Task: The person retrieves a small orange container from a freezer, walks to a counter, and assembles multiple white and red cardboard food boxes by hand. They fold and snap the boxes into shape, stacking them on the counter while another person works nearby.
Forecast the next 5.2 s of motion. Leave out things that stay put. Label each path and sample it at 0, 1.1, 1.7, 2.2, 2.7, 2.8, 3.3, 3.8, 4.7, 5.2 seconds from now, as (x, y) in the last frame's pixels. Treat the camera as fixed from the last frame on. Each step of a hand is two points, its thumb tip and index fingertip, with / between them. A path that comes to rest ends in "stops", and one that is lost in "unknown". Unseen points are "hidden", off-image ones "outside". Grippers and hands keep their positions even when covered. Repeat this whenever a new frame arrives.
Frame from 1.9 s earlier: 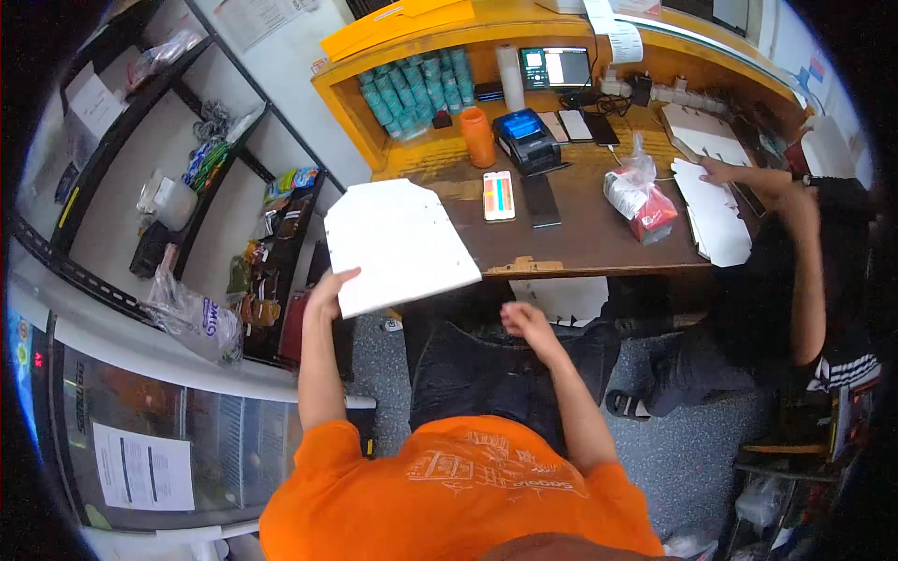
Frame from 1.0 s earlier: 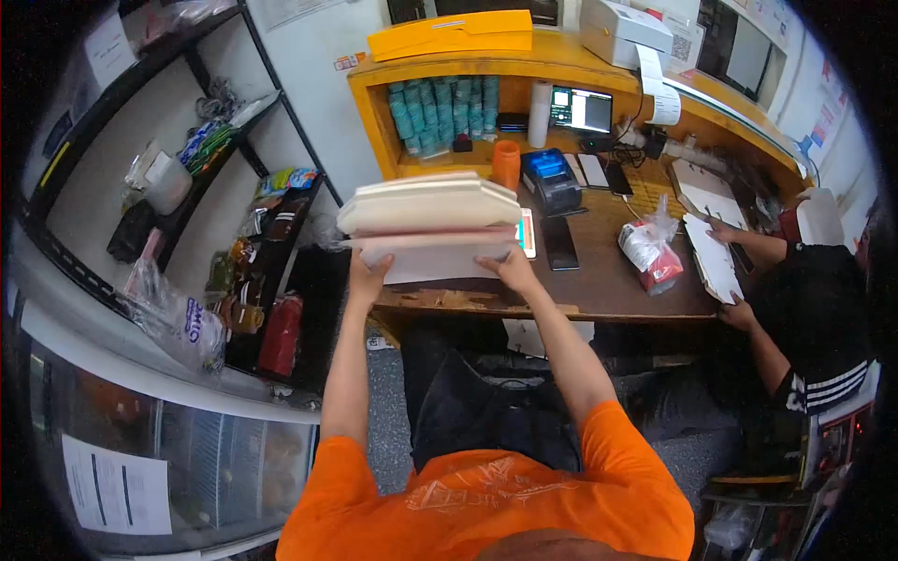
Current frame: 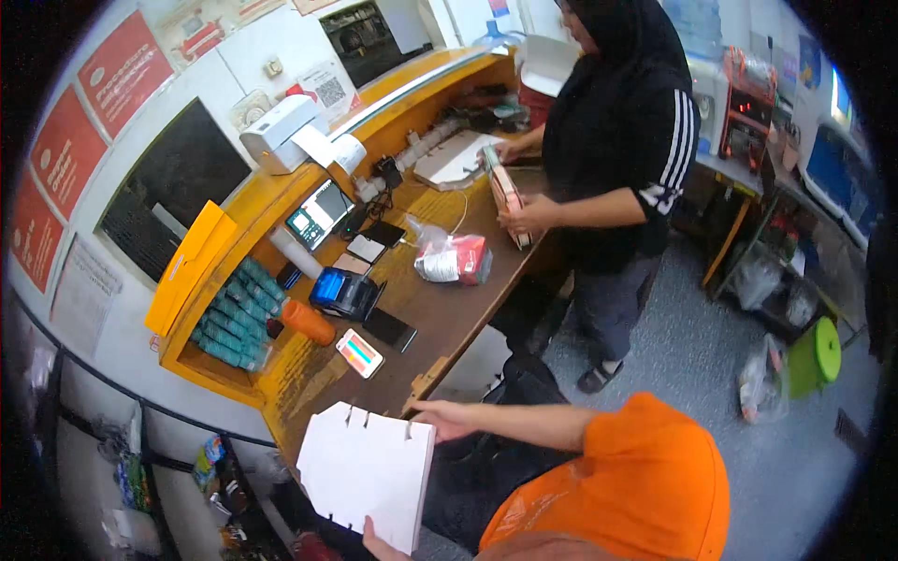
stack of flat white and red cardboard box blanks: (365, 474) (438, 448) (525, 485) (522, 476) (528, 484) (533, 486) (521, 491) (529, 490) (484, 445) (482, 433)
left hand: (365, 517)/(371, 505) (415, 519)/(423, 501) (446, 422)/(447, 432) (464, 426)/(466, 442) (497, 481)/(489, 465) (504, 488)/(494, 472) (498, 452)/(507, 466) (509, 448)/(509, 463) (442, 512)/(461, 508) (425, 472)/(427, 449)
right hand: (407, 413)/(394, 434) (419, 408)/(419, 389) (489, 444)/(482, 439) (486, 440)/(478, 432) (520, 487)/(505, 474) (528, 496)/(514, 481) (509, 496)/(496, 482) (519, 513)/(513, 497) (461, 404)/(470, 387) (553, 414)/(548, 402)

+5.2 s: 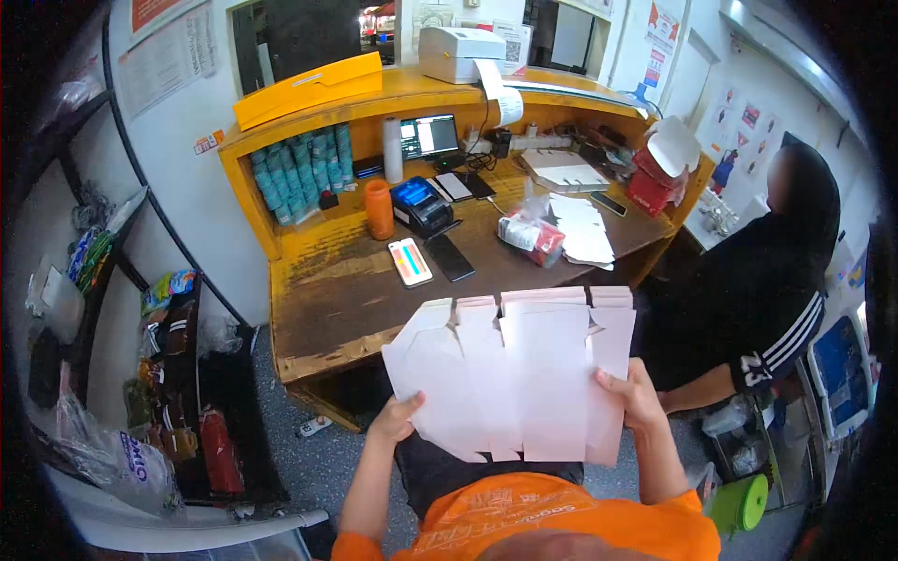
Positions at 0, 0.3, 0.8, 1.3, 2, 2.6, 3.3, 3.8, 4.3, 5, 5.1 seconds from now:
stack of flat white and red cardboard box blanks: (512, 376) (521, 405) (488, 409) (487, 406) (499, 397) (555, 402) (532, 380) (518, 370) (465, 381) (471, 405) (469, 404)
left hand: (426, 394)/(430, 377) (455, 406)/(457, 390) (436, 421)/(435, 408) (427, 414)/(427, 404) (430, 389)/(425, 377) (482, 421)/(466, 399) (555, 384)/(487, 352) (447, 385)/(438, 382) (395, 372)/(374, 350) (483, 357)/(480, 358) (483, 353)/(482, 361)
right hand: (599, 375)/(591, 368) (633, 367)/(584, 384) (548, 387)/(538, 373) (549, 376)/(547, 360) (544, 370)/(520, 381) (555, 341)/(499, 367) (514, 338)/(470, 355) (539, 318)/(502, 331) (501, 342)/(495, 339) (507, 353)/(499, 340) (509, 360)/(499, 347)

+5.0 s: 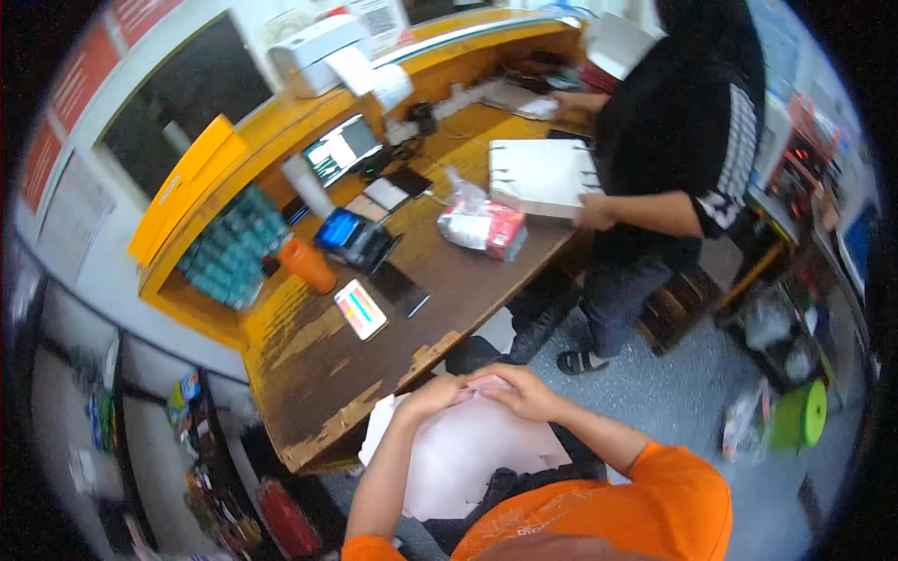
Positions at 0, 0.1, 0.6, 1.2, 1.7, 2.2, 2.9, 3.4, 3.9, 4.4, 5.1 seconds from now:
stack of flat white and red cardboard box blanks: (466, 452) (463, 451) (466, 449) (467, 442) (471, 450) (460, 463) (460, 456) (455, 455) (419, 476) (467, 467) (448, 443)
left hand: (470, 388)/(471, 385) (469, 384)/(474, 388) (480, 392)/(477, 390) (486, 383)/(484, 394) (444, 345)/(440, 355) (436, 367)/(435, 386) (423, 409)/(434, 418) (345, 389)/(340, 405) (354, 397)/(357, 430) (382, 450)/(386, 469) (337, 472)/(344, 472)
right hand: (484, 395)/(472, 381) (489, 400)/(473, 390) (502, 394)/(485, 384) (485, 353)/(488, 373) (518, 423)/(524, 407) (509, 437)/(504, 417) (510, 429)/(505, 411) (495, 445)/(493, 426) (492, 456)/(486, 435) (491, 429)/(479, 407) (478, 400)/(480, 391)

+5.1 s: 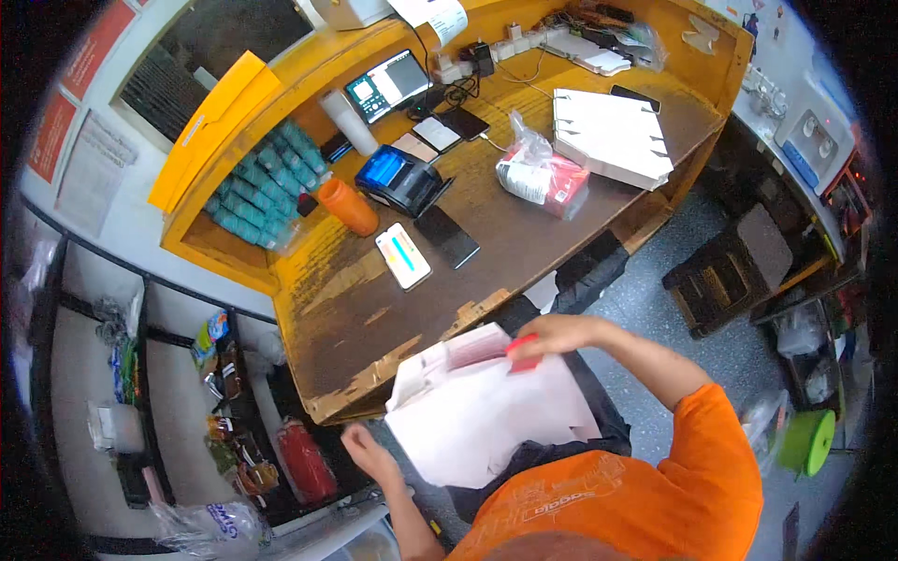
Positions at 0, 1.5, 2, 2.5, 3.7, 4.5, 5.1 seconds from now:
stack of flat white and red cardboard box blanks: (484, 410) (483, 382) (503, 395) (490, 414) (501, 408) (494, 435) (495, 434)
left hand: (363, 427)/(370, 427) (411, 381)/(402, 346) (474, 366)/(463, 337) (414, 345)/(425, 364) (450, 372)/(450, 384) (452, 399)/(456, 407) (416, 390)/(418, 409)
right hand: (521, 368)/(523, 356) (536, 329)/(542, 302) (567, 364)/(564, 334) (482, 371)/(476, 356) (456, 360)/(484, 364) (502, 441)/(510, 414) (500, 414)/(498, 394)

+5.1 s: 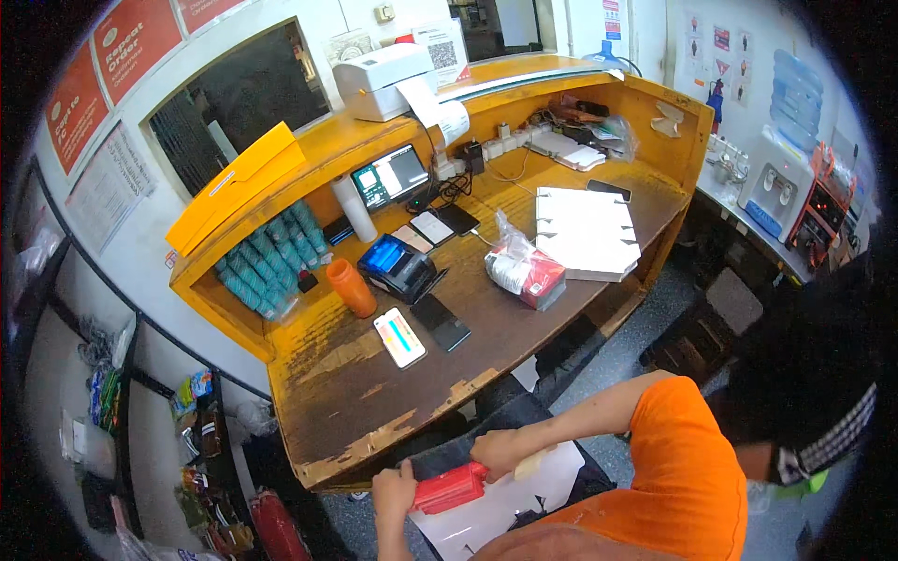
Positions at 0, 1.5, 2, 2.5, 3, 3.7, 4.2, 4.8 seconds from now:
stack of flat white and red cardboard box blanks: (484, 502) (483, 470) (489, 467) (484, 476) (492, 481) (493, 497) (482, 485) (485, 471)
left hand: (406, 462)/(406, 480) (390, 465)/(387, 462) (416, 465)/(399, 457) (434, 453)/(416, 414) (460, 468)/(463, 455) (494, 427)/(483, 406) (526, 419)/(514, 436) (492, 392)/(491, 406)
right hand: (489, 483)/(486, 465) (509, 411)/(505, 390) (528, 408)/(527, 393) (506, 424)/(500, 407) (512, 401)/(514, 428) (530, 457)/(523, 442) (533, 456)/(535, 448) (515, 429)/(503, 397)

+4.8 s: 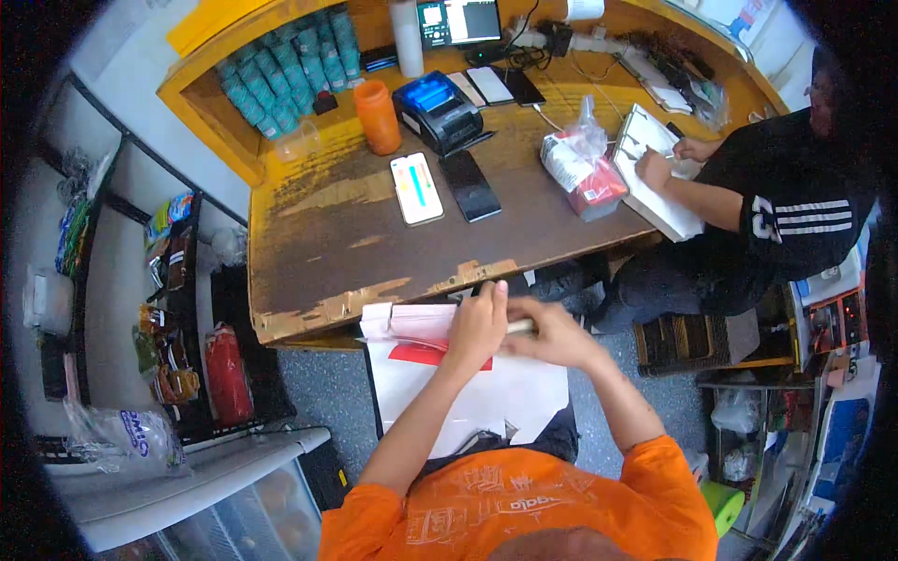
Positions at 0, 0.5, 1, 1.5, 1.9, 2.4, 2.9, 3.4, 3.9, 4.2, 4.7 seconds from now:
stack of flat white and red cardboard box blanks: (466, 376) (464, 372) (466, 380) (471, 377) (474, 357) (447, 376) (455, 350) (368, 395) (289, 285) (293, 264) (295, 260)
left hand: (504, 288)/(495, 302) (376, 359)/(356, 353) (391, 382)/(390, 368) (425, 359)/(416, 339) (454, 332)/(440, 311) (373, 388)/(378, 374) (448, 389)/(404, 354) (300, 408)/(299, 384) (262, 345)/(267, 330) (304, 343)/(293, 350) (309, 339)/(305, 299)
right hand: (516, 341)/(515, 298) (547, 332)/(560, 308) (561, 338)/(500, 348) (505, 405)/(479, 369) (514, 384)/(497, 342) (547, 339)/(513, 340) (499, 396)/(493, 344) (462, 382)/(452, 359) (486, 337)/(484, 326) (503, 337)/(502, 329) (497, 335)/(497, 327)

